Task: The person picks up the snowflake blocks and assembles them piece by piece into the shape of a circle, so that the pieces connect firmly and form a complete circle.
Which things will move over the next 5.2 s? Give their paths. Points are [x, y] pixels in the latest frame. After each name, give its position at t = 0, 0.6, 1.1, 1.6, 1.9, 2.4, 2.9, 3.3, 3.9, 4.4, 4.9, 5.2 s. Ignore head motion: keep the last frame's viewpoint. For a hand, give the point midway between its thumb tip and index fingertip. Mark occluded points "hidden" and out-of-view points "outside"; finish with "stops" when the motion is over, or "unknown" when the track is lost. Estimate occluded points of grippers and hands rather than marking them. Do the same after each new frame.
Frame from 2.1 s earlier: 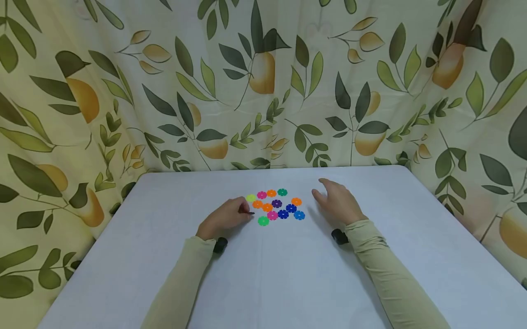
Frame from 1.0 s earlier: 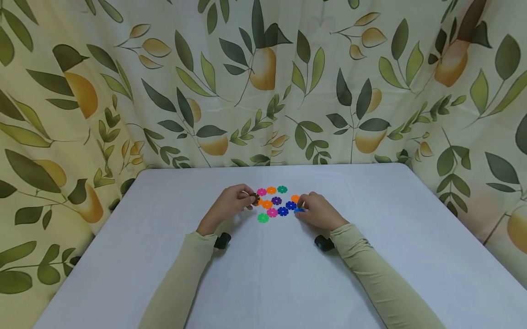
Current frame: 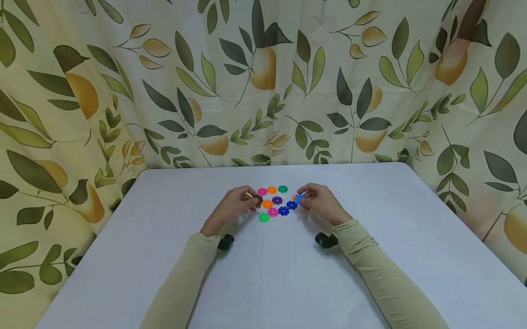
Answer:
brown snowflake block: [259, 200] [267, 202] [273, 205] [273, 206] [271, 206] [270, 202] [260, 190] [252, 185] [253, 189] [252, 192] [255, 189] [259, 190]
light blue snowflake block: [300, 197] [289, 199] [282, 203] [279, 205] [278, 206] [276, 202] [267, 191] [260, 188] [259, 187] [258, 188] [260, 191] [264, 192]
light green snowflake block: [263, 218] [263, 218] [263, 218] [263, 218] [263, 218] [263, 218] [263, 218] [263, 218] [264, 219] [268, 218] [273, 205] [275, 198]
left hand: [268, 200] [278, 203] [283, 207] [282, 208] [280, 209] [280, 205] [270, 191] [264, 187] [264, 190] [265, 194] [267, 191] [272, 191]
right hand: [308, 197] [298, 197] [292, 201] [291, 203] [290, 205] [289, 201] [289, 202] [272, 214] [277, 218] [282, 219] [284, 207] [286, 200]

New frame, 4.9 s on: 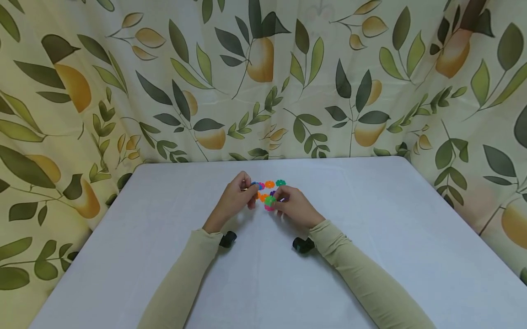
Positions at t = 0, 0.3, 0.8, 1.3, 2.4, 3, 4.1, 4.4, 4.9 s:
brown snowflake block: [252, 185] [256, 186] [261, 188] [262, 187] hidden [264, 195] hidden hidden hidden
light blue snowflake block: [258, 186] [262, 187] [267, 190] [269, 188] [270, 188] [271, 189] [267, 196] stops
light green snowflake block: [270, 200] [273, 193] [275, 191] [276, 190] [277, 188] [277, 186] [272, 191] stops
left hand: [264, 186] [269, 186] [274, 189] [275, 187] [279, 188] [279, 184] [276, 189] stops
right hand: [282, 203] [284, 195] [285, 192] [287, 191] [287, 189] [288, 187] [291, 193] [289, 200] [291, 205]

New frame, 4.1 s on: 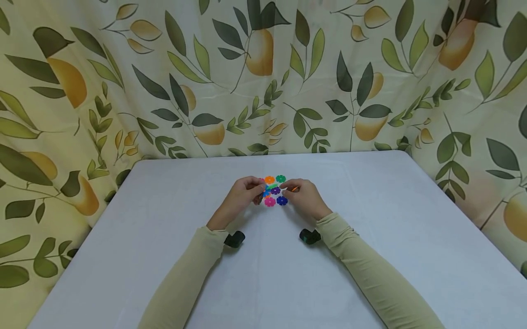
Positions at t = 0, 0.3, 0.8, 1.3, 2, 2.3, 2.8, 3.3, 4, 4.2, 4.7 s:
light blue snowflake block: [267, 192] [266, 193] [266, 194] [266, 195] [268, 197] [269, 199] [268, 201] [267, 203] [260, 198] [255, 195] [254, 197]
light green snowflake block: [273, 187] [270, 187] [270, 187] [270, 187] [273, 191] [274, 193] [274, 194] [272, 196] [263, 191] [258, 189] [257, 188]
dark blue snowflake block: [282, 200] [282, 200] [282, 200] [286, 197] [283, 190] [281, 191] [280, 192] [278, 195] [271, 186] [263, 181] [261, 181]
right hand: [291, 189] [289, 196] [291, 201] [296, 197] [294, 186] [292, 187] [290, 188] [287, 190] [287, 184] [283, 193] [278, 205]

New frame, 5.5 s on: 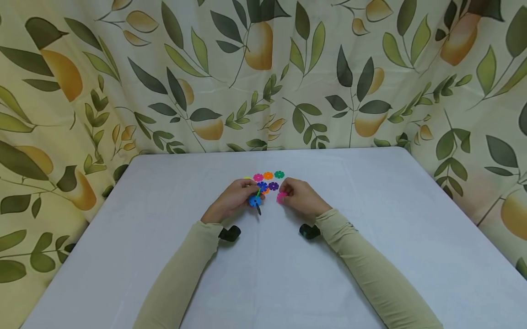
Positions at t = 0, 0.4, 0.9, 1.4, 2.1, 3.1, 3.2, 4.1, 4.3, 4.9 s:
brown snowflake block: [259, 210] [261, 212] [261, 215] [260, 216] [259, 216] [264, 213] [266, 214] [265, 222] stops
light blue snowflake block: [255, 201] [257, 203] [258, 205] [258, 208] [258, 207] [257, 205] [259, 208] [259, 214] stops
light green snowflake block: [259, 193] [261, 194] [263, 196] [263, 199] [262, 199] [256, 196] [260, 198] [261, 204] stops
dark blue snowflake block: [262, 186] [264, 188] [268, 190] [268, 193] [269, 193] [260, 190] [262, 191] [262, 197] stops
pink snowflake block: [282, 196] [278, 189] [276, 186] [275, 190] [274, 191] [266, 185] [265, 187] [266, 191] stops
right hand: [290, 196] [288, 191] [285, 190] [285, 192] [285, 194] [294, 186] [295, 188] [298, 188] [294, 187] [287, 188]

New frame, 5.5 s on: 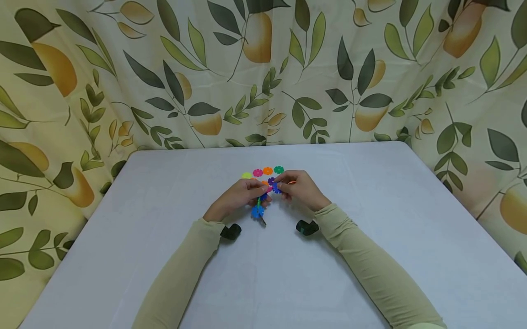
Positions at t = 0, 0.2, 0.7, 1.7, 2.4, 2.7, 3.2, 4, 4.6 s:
brown snowflake block: [262, 221] [262, 222] [261, 223] [265, 220] [267, 225] stops
light blue snowflake block: [258, 212] [257, 213] [256, 215] [257, 213] [258, 221] stops
light green snowflake block: [259, 203] [259, 204] [257, 205] [256, 204] [255, 212] stops
dark blue snowflake block: [263, 197] [262, 198] [261, 199] [257, 196] [255, 204] stops
pink snowflake block: [268, 189] [269, 190] [268, 192] [261, 191] [259, 196] stops
dark blue snowflake block: [276, 188] [276, 189] [273, 191] [268, 185] [265, 189] [265, 190] [265, 190] [268, 190] [267, 194]
orange snowflake block: [290, 180] [290, 180] [290, 180] [290, 180] [296, 183] [294, 183] [284, 184] [277, 188] [273, 191]
right hand: [285, 184] [285, 185] [282, 188] [300, 174] [306, 182] [303, 184] [291, 185] [285, 191] [281, 195]

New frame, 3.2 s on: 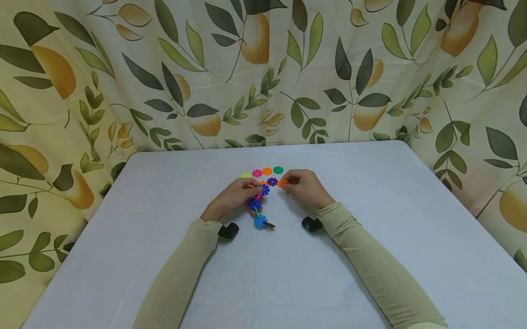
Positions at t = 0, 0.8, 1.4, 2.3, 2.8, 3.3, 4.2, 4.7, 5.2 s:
light green snowflake block: [257, 213] [258, 214] [257, 214] [248, 217] [248, 220] [250, 221] [253, 221] stops
dark blue snowflake block: [255, 205] [257, 205] [255, 206] [244, 209] [242, 213] [243, 215] [248, 213] stops
pink snowflake block: [259, 196] [261, 197] [259, 199] [247, 201] [244, 204] [243, 207] [248, 204] stops
dark blue snowflake block: [264, 190] [268, 191] [266, 194] [252, 193] [247, 197] [245, 200] [252, 197] [252, 198] [251, 201]
orange snowflake block: [283, 184] [276, 188] [272, 191] [253, 188] [252, 190] [253, 192] [257, 188] [256, 189] [258, 193]
purple snowflake block: [273, 182] [273, 182] [273, 182] [271, 181] [275, 184] [279, 185] [268, 182] [263, 186] [262, 187]
left hand: [273, 191] [274, 192] [273, 193] [260, 189] [262, 189] [264, 193] [269, 194] stops
right hand: [291, 185] [284, 191] [281, 195] [280, 179] [285, 183] [289, 182] [278, 180] [275, 183] [273, 187]

